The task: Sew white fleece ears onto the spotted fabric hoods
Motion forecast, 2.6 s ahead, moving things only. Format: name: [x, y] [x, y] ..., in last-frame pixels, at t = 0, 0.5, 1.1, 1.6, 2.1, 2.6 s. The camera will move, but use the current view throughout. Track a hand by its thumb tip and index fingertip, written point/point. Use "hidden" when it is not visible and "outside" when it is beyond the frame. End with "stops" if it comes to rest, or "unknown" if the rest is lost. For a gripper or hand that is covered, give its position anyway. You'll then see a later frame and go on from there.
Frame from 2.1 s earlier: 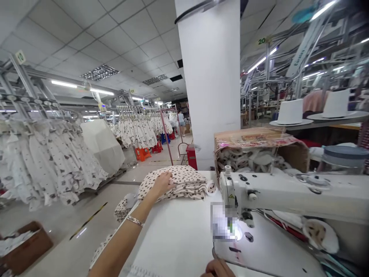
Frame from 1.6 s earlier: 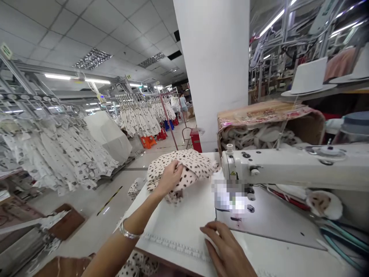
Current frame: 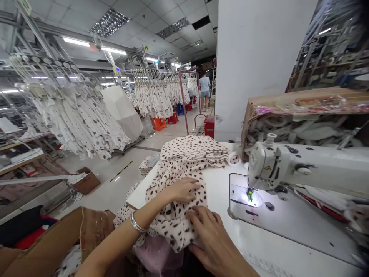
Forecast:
spotted fabric hood: [173, 206] [206, 196] [230, 201] [234, 195] [224, 198] [224, 196]
left hand: [194, 196]/[200, 189] [226, 201]/[231, 188] [244, 185]/[242, 185] [248, 229]/[234, 215] [255, 226]/[250, 199] [247, 215]/[248, 198]

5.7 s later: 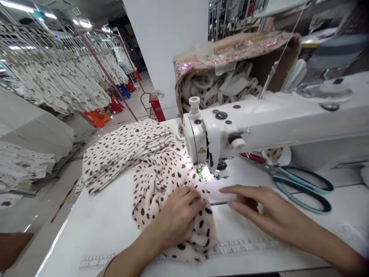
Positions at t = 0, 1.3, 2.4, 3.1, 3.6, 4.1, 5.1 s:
white fleece ear: [277, 155] [277, 155] [277, 155] [277, 155] [277, 155] [250, 169] [196, 196]
left hand: [192, 210]/[208, 203] [196, 201]/[207, 203] [200, 193]/[198, 195] [199, 199]/[208, 195] [193, 204]/[211, 197] [188, 207]/[209, 200] [193, 192]/[192, 177]
right hand: [233, 208]/[223, 195] [216, 183]/[229, 195] [205, 186]/[205, 193] [215, 204]/[208, 205] [222, 239]/[213, 234] unknown

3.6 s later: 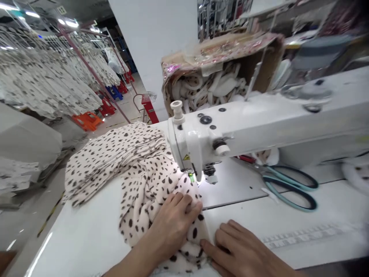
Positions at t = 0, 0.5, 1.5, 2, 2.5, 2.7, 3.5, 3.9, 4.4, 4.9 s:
spotted fabric hood: [159, 208] [157, 206] [164, 213] [169, 216] [170, 218] [170, 219] [168, 217] [167, 217] [163, 214] [160, 208]
white fleece ear: [266, 157] [241, 172] [187, 204] [189, 201] [191, 200] [190, 200] [193, 199] [193, 200] [188, 200] [194, 196]
left hand: [185, 212]/[203, 204] [180, 215]/[201, 207] [184, 200]/[184, 183] [187, 196]/[184, 186] [189, 196]/[186, 193] [188, 197]/[187, 191] [188, 191]/[192, 189] [191, 194]/[191, 186] [189, 192]/[190, 194] [192, 200]/[199, 199]

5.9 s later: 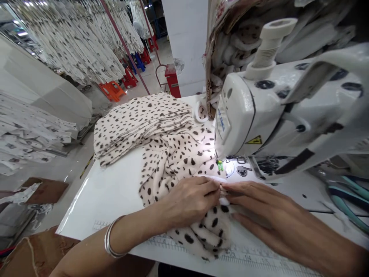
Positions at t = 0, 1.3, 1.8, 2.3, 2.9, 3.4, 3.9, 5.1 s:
spotted fabric hood: [179, 189] [181, 184] [179, 182] [180, 180] [182, 175] [180, 181] [182, 177] [180, 180]
white fleece ear: [220, 189] [220, 185] [220, 179] [220, 177] [220, 179] [220, 180] [220, 176] [223, 178]
left hand: [218, 197]/[218, 197] [219, 196]/[225, 195] [218, 191]/[225, 187] [218, 187]/[225, 185] [216, 182]/[220, 184] [216, 183]/[223, 177] [218, 179]/[221, 180] [216, 182]/[221, 181]
right hand: [236, 209]/[223, 192] [232, 214]/[219, 208] [228, 202]/[217, 190] [226, 201]/[219, 184] [227, 191]/[220, 180] [227, 196]/[219, 181] [228, 190]/[221, 178] [241, 188]/[228, 179]

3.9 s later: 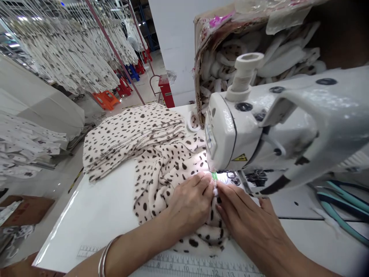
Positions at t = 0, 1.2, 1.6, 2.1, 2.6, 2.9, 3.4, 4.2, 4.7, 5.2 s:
spotted fabric hood: [176, 191] [174, 194] [173, 192] [174, 194] [174, 189] [172, 188] [172, 188] [170, 185] [163, 197] [159, 192]
white fleece ear: [214, 189] [217, 189] [216, 190] [213, 189] [212, 185] hidden hidden hidden [192, 194] [192, 190]
left hand: [212, 192]/[216, 193] [210, 196]/[216, 194] [208, 197]/[217, 194] [214, 197]/[215, 193] [212, 189]/[213, 191] [209, 188]/[211, 192] [203, 181]/[210, 188] [194, 178]/[207, 183] [177, 202]/[188, 215] [184, 209]/[188, 207]
right hand: [223, 203]/[215, 190] [235, 201]/[222, 191] [226, 206]/[216, 205] [232, 210]/[214, 197] [228, 204]/[214, 190] [227, 223]/[207, 211] [230, 219]/[208, 207] [239, 220]/[210, 209] [231, 212]/[218, 214] [215, 199]/[198, 183]

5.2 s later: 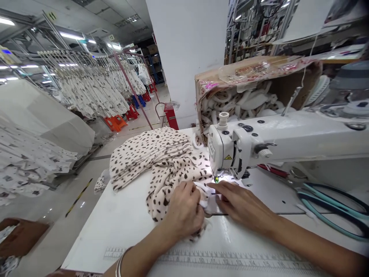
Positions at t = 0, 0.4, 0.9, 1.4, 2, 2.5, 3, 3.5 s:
spotted fabric hood: [178, 192] [178, 197] [182, 193] [181, 197] [172, 205] [176, 225] [171, 248] [180, 237]
white fleece ear: [202, 194] [202, 203] [197, 196] [196, 201] [199, 194] [185, 180] [185, 175] [186, 167]
left hand: [197, 206]/[200, 203] [203, 205]/[199, 198] [195, 191]/[190, 198] unknown
right hand: [221, 196]/[207, 185] [209, 191]/[207, 198] [208, 194]/[209, 204] [210, 196]/[211, 205] [211, 259]/[196, 246] [193, 271]/[197, 270] [228, 274]/[217, 267] [223, 263]/[216, 242]

